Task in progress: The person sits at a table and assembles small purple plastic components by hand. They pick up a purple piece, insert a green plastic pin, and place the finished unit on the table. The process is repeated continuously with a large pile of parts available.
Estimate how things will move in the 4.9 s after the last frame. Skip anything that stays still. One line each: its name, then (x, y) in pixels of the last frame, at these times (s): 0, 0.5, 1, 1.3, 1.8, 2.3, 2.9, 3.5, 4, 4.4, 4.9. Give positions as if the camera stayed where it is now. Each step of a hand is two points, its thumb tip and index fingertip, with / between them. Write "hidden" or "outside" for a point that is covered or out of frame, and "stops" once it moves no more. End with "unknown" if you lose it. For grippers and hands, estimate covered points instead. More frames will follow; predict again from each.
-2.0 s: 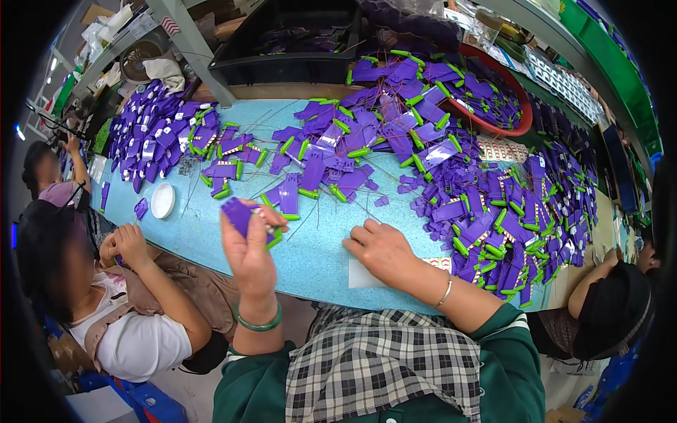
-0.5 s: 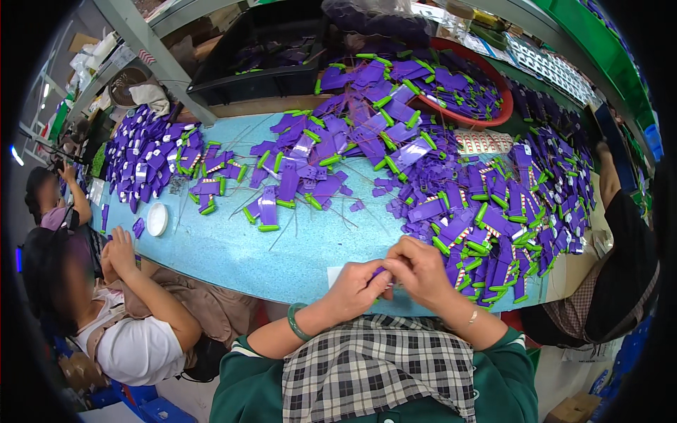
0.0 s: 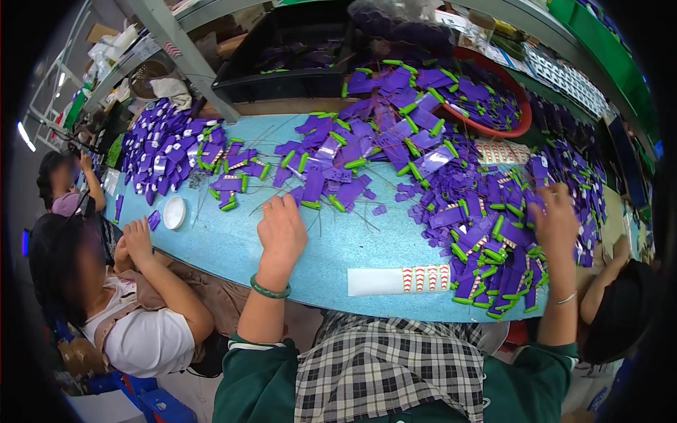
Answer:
purple wing piece with green tip: (293, 198) (371, 258) (383, 263) (383, 253) (387, 251) (387, 252) (390, 269) (390, 268) (404, 286) (402, 286) (403, 263)
red and white chevron sticker: (406, 280) (404, 275) (401, 269) (399, 257) (402, 257) (401, 259) (395, 280) (404, 285) (413, 289) (409, 282) (412, 268)
left hand: (297, 212)/(288, 205) (371, 263)/(376, 252) (395, 274)/(394, 271) (388, 262)/(392, 249) (388, 266)/(395, 239) (391, 274)/(400, 243) (391, 262)/(407, 274) (394, 274)/(392, 267) (388, 286)/(392, 294) (386, 285)/(391, 287) (400, 268)/(396, 263)
right hand: (531, 210)/(536, 199) (406, 275)/(408, 269) (414, 264)/(420, 256) (403, 266)/(406, 261) (398, 264)/(405, 261) (398, 266)/(405, 263) (389, 279)/(399, 255) (419, 254)/(401, 250) (399, 265)/(402, 277) (409, 296)/(408, 314) (414, 282)/(412, 265)

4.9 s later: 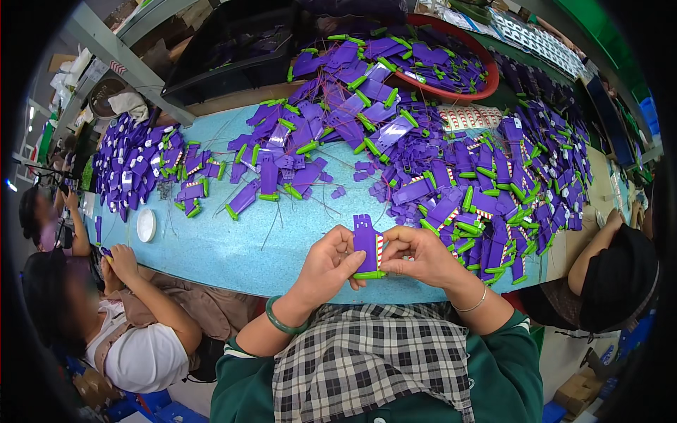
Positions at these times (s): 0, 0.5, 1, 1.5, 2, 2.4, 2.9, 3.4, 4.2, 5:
purple wing piece with green tip: (366, 247) (427, 201) (418, 224) (412, 227) (404, 224) (370, 223) (380, 240) (374, 257) (331, 257) (242, 239)
purple wing piece with green tip: (392, 131) (392, 131) (391, 131) (382, 140) (374, 143) stops
red and white chevron sticker: (380, 251) (440, 202) (430, 220) (425, 227) (419, 223) (382, 221) (379, 236) (376, 250) (342, 260) (252, 237)
small purple insert with green tip: hidden hidden hidden hidden (357, 174) (350, 226) (353, 235) (349, 255) hidden hidden
left hand: (364, 253)/(360, 248) (365, 194)/(364, 192) (386, 169)/(386, 163) (366, 171)/(373, 164) (350, 189)/(347, 178) (357, 236)/(354, 222) (350, 241)/(352, 228) (352, 259)/(352, 249) (336, 262)/(336, 254) (239, 232)/(246, 223)
right hand: (382, 266)/(378, 248) (419, 214)/(420, 197) (419, 236)/(416, 206) (415, 244)/(411, 219) (408, 238)/(401, 212) (377, 239)/(368, 227) (391, 252)/(379, 232) (382, 263)/(368, 246) (362, 257)/(360, 248) (365, 188)/(360, 184)

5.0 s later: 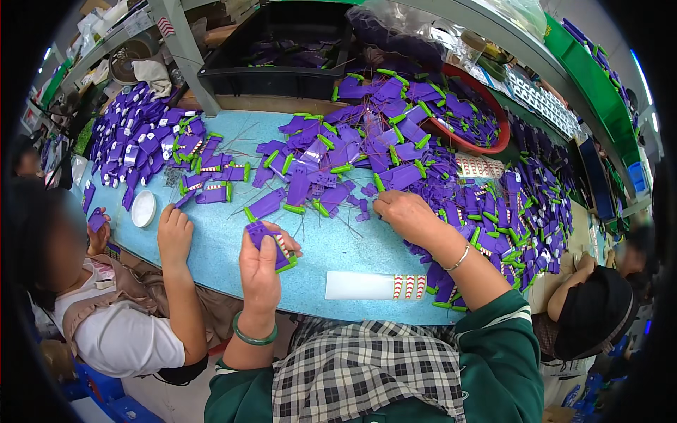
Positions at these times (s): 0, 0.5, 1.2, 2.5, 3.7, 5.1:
purple wing piece with green tip: (271, 245) (368, 271) (378, 283) hidden hidden hidden
purple wing piece with green tip: hidden hidden hidden (373, 273) (366, 260) (376, 272)
red and white chevron sticker: (398, 287) (398, 287) hidden (392, 279) (382, 265) (390, 275)
left hand: (271, 237)/(277, 229) (370, 277)/(369, 273) (389, 286)/(387, 283) (385, 287)/(386, 283) (370, 277)/(375, 247) (374, 277)/(387, 279)
right hand: (385, 215)/(381, 211) (376, 272)/(383, 268) (389, 275)/(395, 270) (396, 283)/(401, 277) (379, 275)/(386, 272) (378, 286)/(389, 258)

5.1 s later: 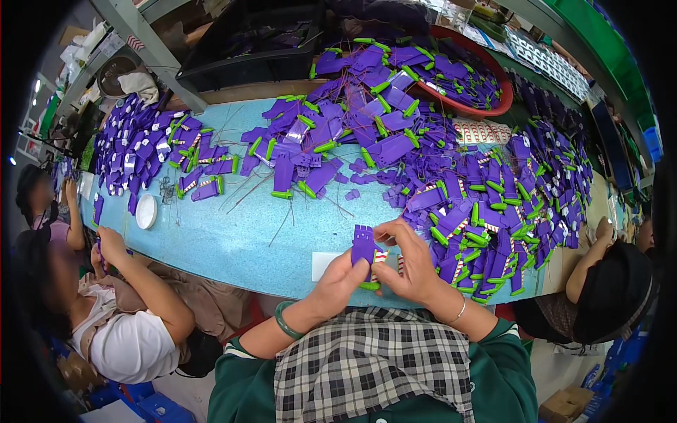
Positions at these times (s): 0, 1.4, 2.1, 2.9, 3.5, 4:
purple wing piece with green tip: (365, 254) (374, 284) (442, 219) (409, 231) (387, 229) (399, 249)
red and white chevron sticker: (380, 257) (387, 284) (454, 222) (422, 232) (397, 225) hidden
small purple insert with green tip: hidden hidden hidden (333, 173) (374, 242) (371, 240)
left hand: (362, 259)/(379, 261) (360, 287)/(365, 289) (409, 205)/(405, 197) (334, 189)/(330, 177) (374, 249)/(375, 234) (368, 245)/(369, 233)
right hand: (368, 269)/(379, 238) (365, 265)/(365, 279) (438, 232)/(438, 222) (409, 245)/(405, 223) (395, 243)/(385, 232) (406, 257)/(401, 238)

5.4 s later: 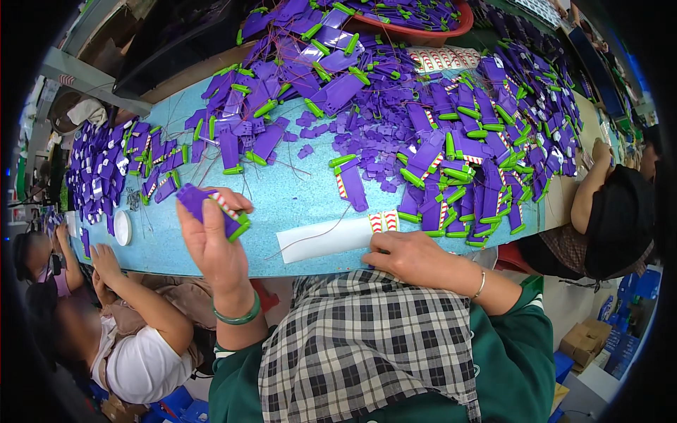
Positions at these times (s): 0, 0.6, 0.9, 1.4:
purple wing piece with green tip: (214, 209) (351, 216) (354, 217) (359, 223)
left hand: (208, 199)/(214, 191) (357, 223)/(358, 218) (365, 224)/(359, 220) (373, 224)/(370, 222)
right hand: (383, 265)/(381, 261) (366, 216)/(368, 210) (363, 208)/(372, 206) (366, 207)/(375, 208)

